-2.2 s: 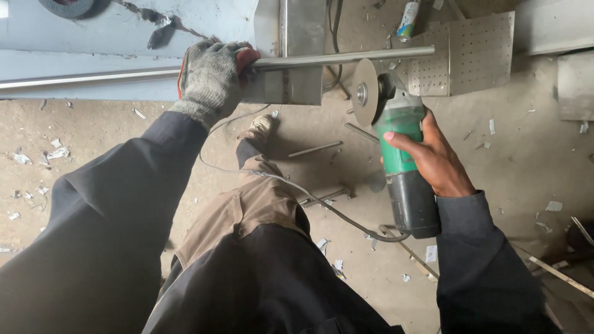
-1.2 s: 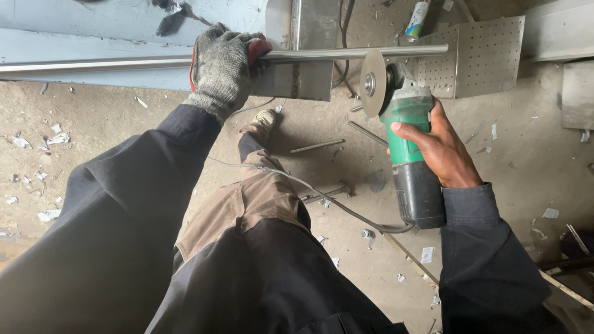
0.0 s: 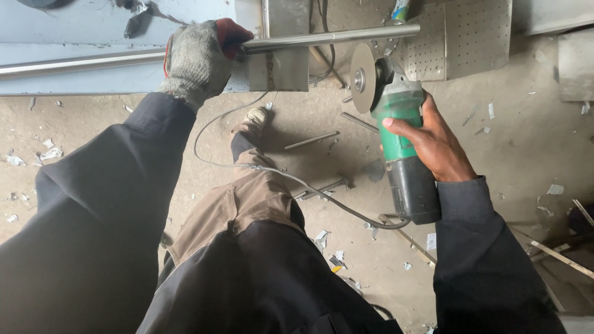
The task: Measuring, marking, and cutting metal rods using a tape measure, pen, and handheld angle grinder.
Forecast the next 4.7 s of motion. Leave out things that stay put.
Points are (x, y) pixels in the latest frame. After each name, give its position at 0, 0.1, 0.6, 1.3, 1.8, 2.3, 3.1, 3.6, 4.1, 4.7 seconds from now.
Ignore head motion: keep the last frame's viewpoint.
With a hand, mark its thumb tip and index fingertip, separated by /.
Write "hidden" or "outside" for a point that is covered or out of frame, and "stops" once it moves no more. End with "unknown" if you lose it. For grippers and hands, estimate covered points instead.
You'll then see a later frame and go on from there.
green angle grinder: (402, 135) (400, 133) (389, 127) (384, 123) (390, 124) (392, 126) (392, 123) (391, 125) (394, 117) (392, 117)
long steel rod: (210, 51) (209, 52) (206, 50) (197, 53) (192, 54) (198, 54) (195, 54) (193, 58) (190, 57) (186, 57)
left hand: (229, 55)/(248, 38) (237, 55)/(249, 37) (231, 52)/(248, 38) (236, 53)/(246, 47) (231, 52)/(245, 45) (235, 53)/(248, 44) (242, 54)/(247, 38) (240, 53)/(248, 43) (245, 54)/(249, 43) (246, 54)/(249, 45)
right hand: (386, 120)/(405, 92) (386, 116)/(397, 92) (375, 109)/(386, 84) (367, 109)/(378, 84) (374, 107)/(386, 82) (377, 107)/(387, 86) (376, 106)/(388, 81) (376, 104)/(388, 80) (376, 95)/(397, 69) (376, 96)/(386, 75)

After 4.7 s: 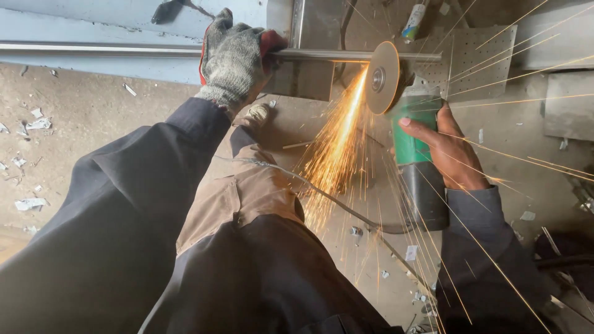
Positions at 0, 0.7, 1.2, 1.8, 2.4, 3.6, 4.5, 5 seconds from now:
green angle grinder: (416, 139) (414, 136) (399, 146) (408, 142) (409, 137) (391, 155) (405, 140) (398, 141)
left hand: (279, 58)/(284, 50) (279, 58)/(283, 47) (275, 57)/(283, 49) (274, 58)/(281, 47) (278, 60)/(282, 49) (274, 55)/(277, 52) (266, 55)/(274, 51) (263, 57)/(272, 52)
right hand: (405, 119)/(413, 99) (405, 115)/(421, 93) (391, 128)/(408, 107) (401, 119)/(415, 95) (402, 118)/(413, 94) (383, 139)/(393, 117) (395, 122)/(408, 99) (391, 122)/(407, 97)

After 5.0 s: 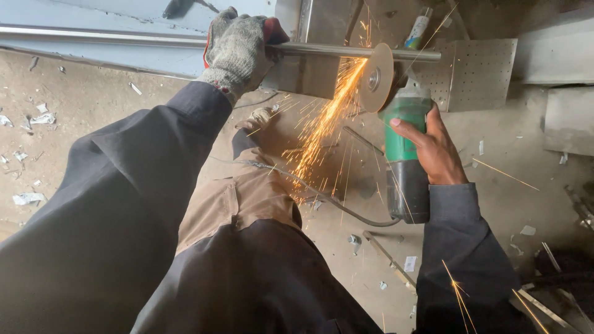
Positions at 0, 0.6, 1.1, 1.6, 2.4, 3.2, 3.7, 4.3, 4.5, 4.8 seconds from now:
green angle grinder: (404, 137) (393, 132) (398, 128) (394, 129) (404, 149) (394, 143) (397, 137) (390, 134) (405, 144) (419, 150)
long steel rod: (220, 44) (214, 40) (217, 38) (216, 42) (224, 41) (213, 38) (206, 39) (172, 25) (181, 24) outside
left hand: (272, 51)/(281, 46) (263, 48)/(279, 49) (268, 47)/(282, 47) (267, 45)/(282, 46) (280, 50)/(288, 38) (277, 49)/(285, 42) (279, 51)/(284, 43) (274, 44)/(286, 32) (263, 40)/(268, 31) outside
right hand: (398, 116)/(413, 94) (387, 113)/(406, 90) (390, 109)/(404, 89) (389, 108)/(402, 84) (398, 133)/(412, 104) (391, 125)/(411, 101) (390, 119)/(405, 99) (386, 123)/(396, 106) (405, 131)/(414, 120) (424, 138)/(431, 130)

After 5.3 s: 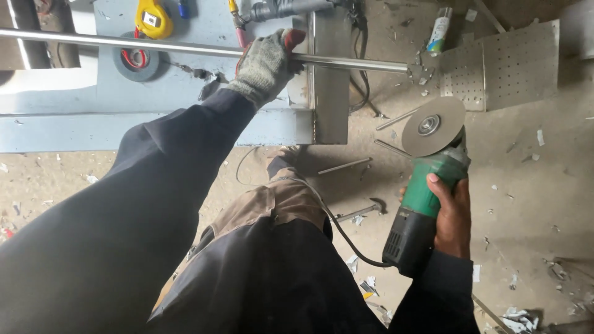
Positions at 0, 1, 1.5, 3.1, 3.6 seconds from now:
green angle grinder: (426, 187) (406, 248) (413, 285) (398, 226) (393, 243)
long steel rod: (204, 50) (195, 91) hidden hidden hidden
short steel rods: (344, 166) (344, 166) (344, 166) (343, 180) (356, 180)
left hand: (298, 67)/(300, 44) (252, 92)/(259, 95) unknown
right hand: (428, 178)/(437, 163) (410, 239)/(413, 219) (422, 282)/(426, 257) (403, 229)/(392, 225) (400, 242)/(388, 233)

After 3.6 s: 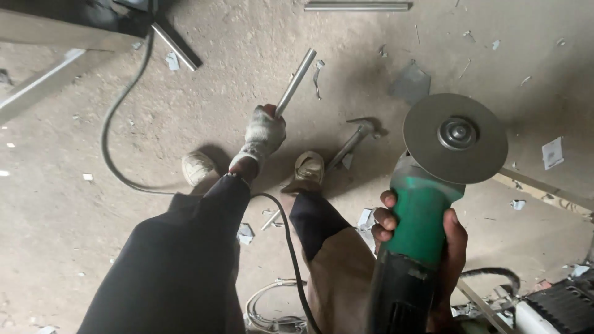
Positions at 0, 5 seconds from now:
green angle grinder: (422, 223) (516, 107)
short steel rods: (290, 93) (305, 28)
left hand: (275, 117)/(279, 118) (319, 21)/(310, 6)
right hand: (448, 211)/(397, 194) (538, 104)/(489, 115)

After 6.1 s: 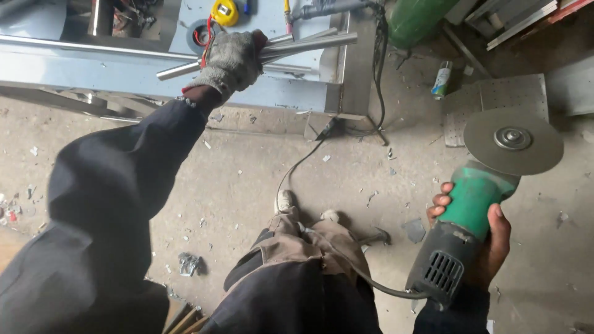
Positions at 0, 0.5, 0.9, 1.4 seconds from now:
green angle grinder: (475, 206) (512, 158) (477, 142) (400, 142)
short steel rods: (258, 54) (214, 47) (226, 48) (222, 35)
left hand: (268, 72)/(274, 62) (226, 50)/(231, 41) (231, 25)/(236, 28) (275, 40)/(263, 24)
right hand: (495, 209)/(457, 186) (540, 154)/(490, 139) (495, 142)/(462, 132) (409, 134)/(404, 121)

